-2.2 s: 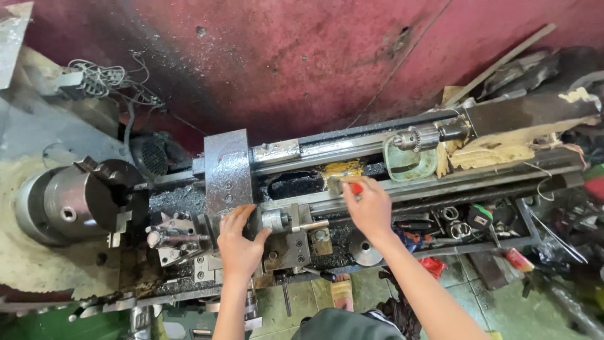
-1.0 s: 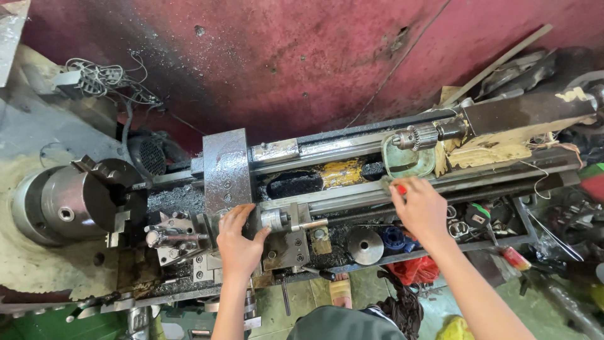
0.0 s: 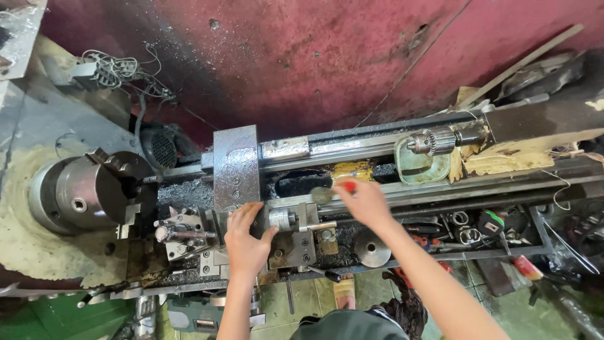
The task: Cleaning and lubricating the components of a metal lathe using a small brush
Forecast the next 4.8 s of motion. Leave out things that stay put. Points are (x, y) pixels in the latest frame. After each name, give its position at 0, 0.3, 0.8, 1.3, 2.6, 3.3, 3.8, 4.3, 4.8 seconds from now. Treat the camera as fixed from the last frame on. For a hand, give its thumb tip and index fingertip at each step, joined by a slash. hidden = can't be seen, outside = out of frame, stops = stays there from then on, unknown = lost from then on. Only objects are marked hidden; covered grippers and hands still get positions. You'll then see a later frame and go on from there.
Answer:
small brush with red-tipped handle: (333, 192) (365, 187) (391, 181) (348, 197) (317, 194) (364, 200) (444, 183) (425, 186) (428, 190)
right hand: (332, 190)/(333, 190) (364, 182)/(364, 184) (391, 180)/(392, 178) (346, 199)/(348, 197) (320, 191)/(316, 192) (367, 202)/(365, 199) (444, 189)/(443, 181) (430, 191)/(425, 182) (432, 198)/(432, 191)

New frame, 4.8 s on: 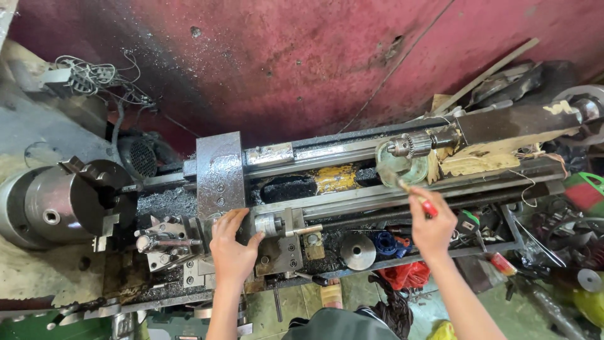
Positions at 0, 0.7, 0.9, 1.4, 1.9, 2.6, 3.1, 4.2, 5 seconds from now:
small brush with red-tipped handle: (409, 190) (366, 188) (359, 170) (312, 159) (281, 174) (277, 149) (256, 142) (289, 147) (289, 150)
right hand: (413, 197)/(413, 191) (369, 196)/(367, 188) (360, 178)/(358, 168) (310, 162)/(312, 158) (280, 179)/(278, 172) (279, 158)/(273, 150) (254, 148)/(253, 141) (286, 147)/(290, 146) (295, 145)/(294, 147)

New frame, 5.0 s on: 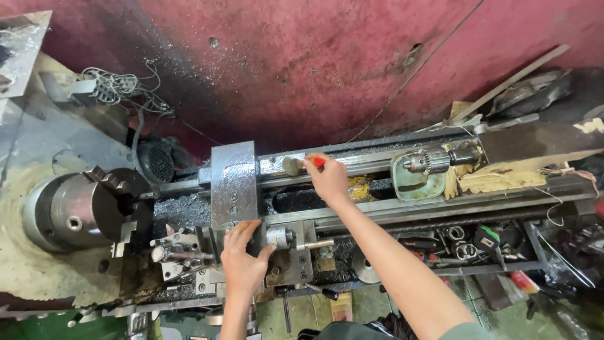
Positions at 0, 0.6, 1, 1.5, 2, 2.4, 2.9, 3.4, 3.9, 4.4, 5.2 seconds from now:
small brush with red-tipped handle: (303, 165) (334, 166) (373, 158) (323, 163) (308, 178) (274, 176) (322, 175) (317, 176) (338, 175) (324, 175) (308, 181)
right hand: (309, 160)/(308, 162) (338, 162)/(336, 165) (370, 163)/(370, 158) (322, 160)/(321, 163) (309, 182)/(305, 181) (272, 178)/(271, 177) (320, 176)/(319, 174) (317, 178)/(316, 175) (332, 180)/(333, 178) (327, 170)/(324, 173) (309, 180)/(306, 180)

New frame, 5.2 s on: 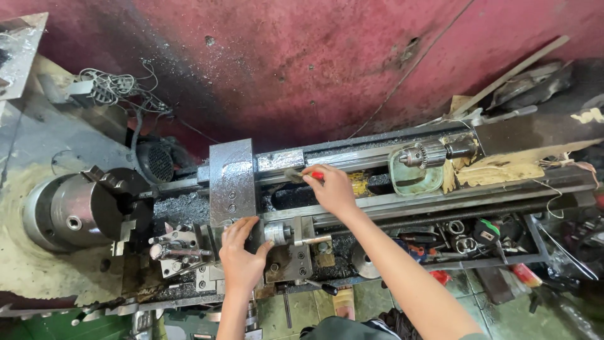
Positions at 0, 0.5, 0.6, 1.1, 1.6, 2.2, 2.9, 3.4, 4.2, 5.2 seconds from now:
small brush with red-tipped handle: (304, 176) (327, 192) (319, 205) (317, 191) (324, 197) (331, 200) (284, 183) (338, 168) (344, 168) (352, 161)
right hand: (305, 175)/(302, 175) (339, 183)/(336, 185) (329, 191)/(324, 196) (317, 184)/(317, 191) (331, 185)/(332, 190) (343, 193)/(338, 195) (284, 188)/(281, 184) (332, 164)/(336, 167) (343, 164)/(345, 166) (348, 159)/(350, 159)

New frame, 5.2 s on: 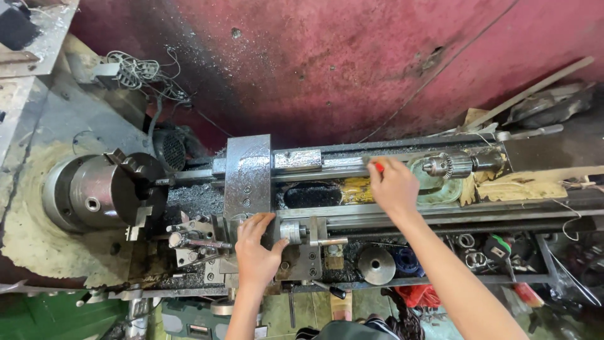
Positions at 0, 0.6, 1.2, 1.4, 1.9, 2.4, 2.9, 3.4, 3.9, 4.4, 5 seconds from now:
small brush with red-tipped handle: (375, 165) (320, 176) (388, 170) (358, 178) (391, 166) (338, 179) (355, 179) (349, 182) (310, 181) (362, 161) (349, 150)
right hand: (371, 164)/(372, 163) (321, 176)/(318, 177) (388, 171)/(387, 169) (359, 182)/(355, 177) (390, 168)/(389, 165) (335, 181)/(332, 179) (357, 177)/(353, 177) (349, 185)/(344, 182) (310, 181)/(306, 179) (366, 161)/(363, 160) (355, 151)/(354, 148)

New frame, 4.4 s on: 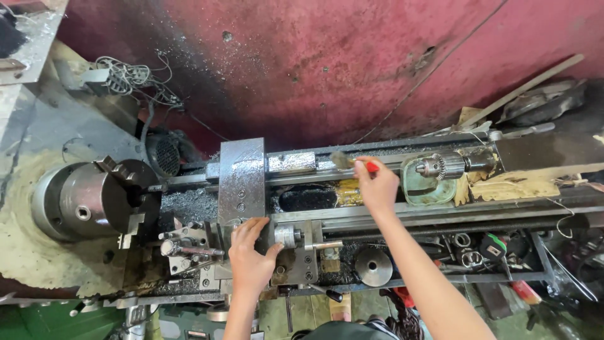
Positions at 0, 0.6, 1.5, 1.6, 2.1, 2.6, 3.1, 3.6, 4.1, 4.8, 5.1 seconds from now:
small brush with red-tipped handle: (355, 163) (342, 152) (329, 163) (349, 155) (351, 159) (349, 166) (347, 166) (371, 165) (358, 173) (335, 173) (366, 171)
right hand: (359, 163)/(356, 162) (348, 154)/(347, 151) (340, 157)/(333, 159) (357, 152)/(353, 152) (355, 156)/(352, 158) (358, 156)/(352, 168) (356, 161)/(353, 165) (370, 168)/(372, 166) (358, 178)/(355, 172) (337, 177)/(334, 170) (366, 175)/(365, 171)

